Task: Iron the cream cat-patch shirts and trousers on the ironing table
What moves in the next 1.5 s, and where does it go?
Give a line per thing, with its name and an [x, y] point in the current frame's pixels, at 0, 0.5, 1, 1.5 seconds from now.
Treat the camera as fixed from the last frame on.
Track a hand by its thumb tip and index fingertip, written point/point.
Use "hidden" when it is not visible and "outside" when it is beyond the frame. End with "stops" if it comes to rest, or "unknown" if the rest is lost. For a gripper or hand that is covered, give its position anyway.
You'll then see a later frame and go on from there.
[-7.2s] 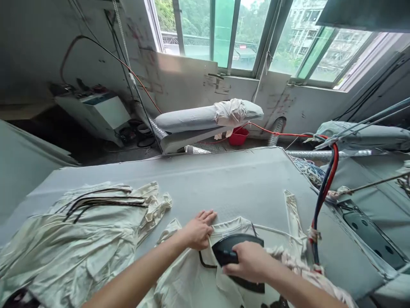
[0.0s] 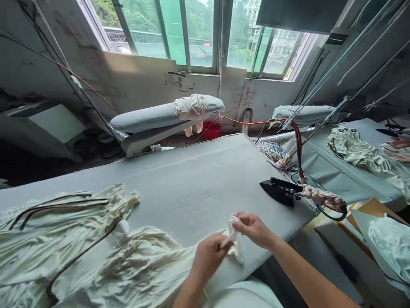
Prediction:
cream cat-patch shirt: [144, 269] outside [145, 275] [169, 254]
right hand: [236, 221]/[238, 231] [238, 217]/[240, 219] [235, 205]/[234, 202] [227, 196]/[230, 193]

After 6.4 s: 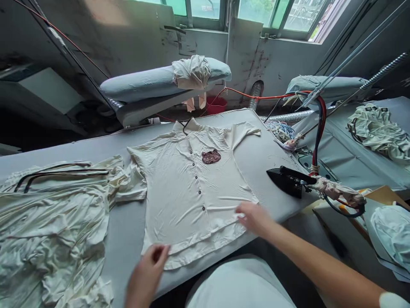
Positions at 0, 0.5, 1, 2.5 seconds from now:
black steam iron: [288, 181] [288, 181] [277, 192] [270, 224]
cream cat-patch shirt: [192, 192] [199, 191] [202, 191] [200, 172]
left hand: [174, 250]/[169, 256] [207, 231]/[203, 228] [214, 232]/[215, 232] [259, 197]/[259, 200]
right hand: [241, 219]/[237, 215] [251, 203]/[248, 205] [267, 196]/[269, 195] [256, 217]/[263, 220]

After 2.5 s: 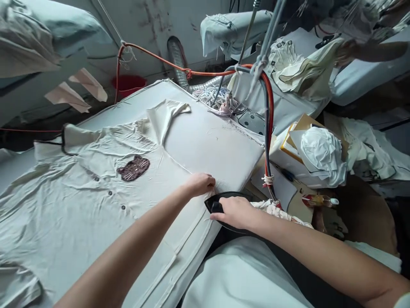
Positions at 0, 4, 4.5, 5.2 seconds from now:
black steam iron: [227, 210] [207, 136] stops
cream cat-patch shirt: [109, 210] [142, 285] [142, 267] [147, 289]
left hand: [211, 186]/[213, 188] outside/[124, 305] [60, 285]/[63, 271] outside/[105, 292]
right hand: [209, 216]/[221, 209] [163, 258]/[154, 251] [154, 177]/[149, 171] [156, 226]/[144, 230]

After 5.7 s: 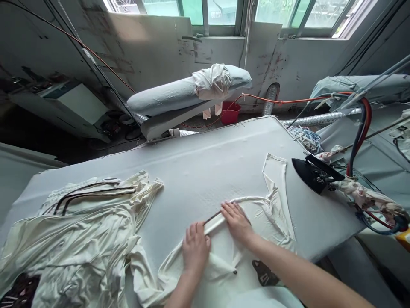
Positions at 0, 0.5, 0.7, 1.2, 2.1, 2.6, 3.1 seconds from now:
black steam iron: [314, 174] [314, 174] [314, 174] [314, 174] [251, 228] [238, 220] [205, 210]
cream cat-patch shirt: [224, 257] [223, 259] [220, 253] [240, 252] [232, 256] [229, 258] [228, 263]
left hand: [202, 235]/[204, 225] [183, 231]/[185, 238] [174, 243]/[173, 247] [229, 197]/[228, 207] [227, 196]/[222, 197] [226, 197]/[224, 195] [187, 220]/[190, 216]
right hand: [226, 220]/[216, 211] [185, 236]/[194, 241] [202, 213]/[199, 219] [269, 186]/[269, 182] [239, 247]/[247, 236] [232, 236]/[241, 232] [205, 228]/[213, 219]

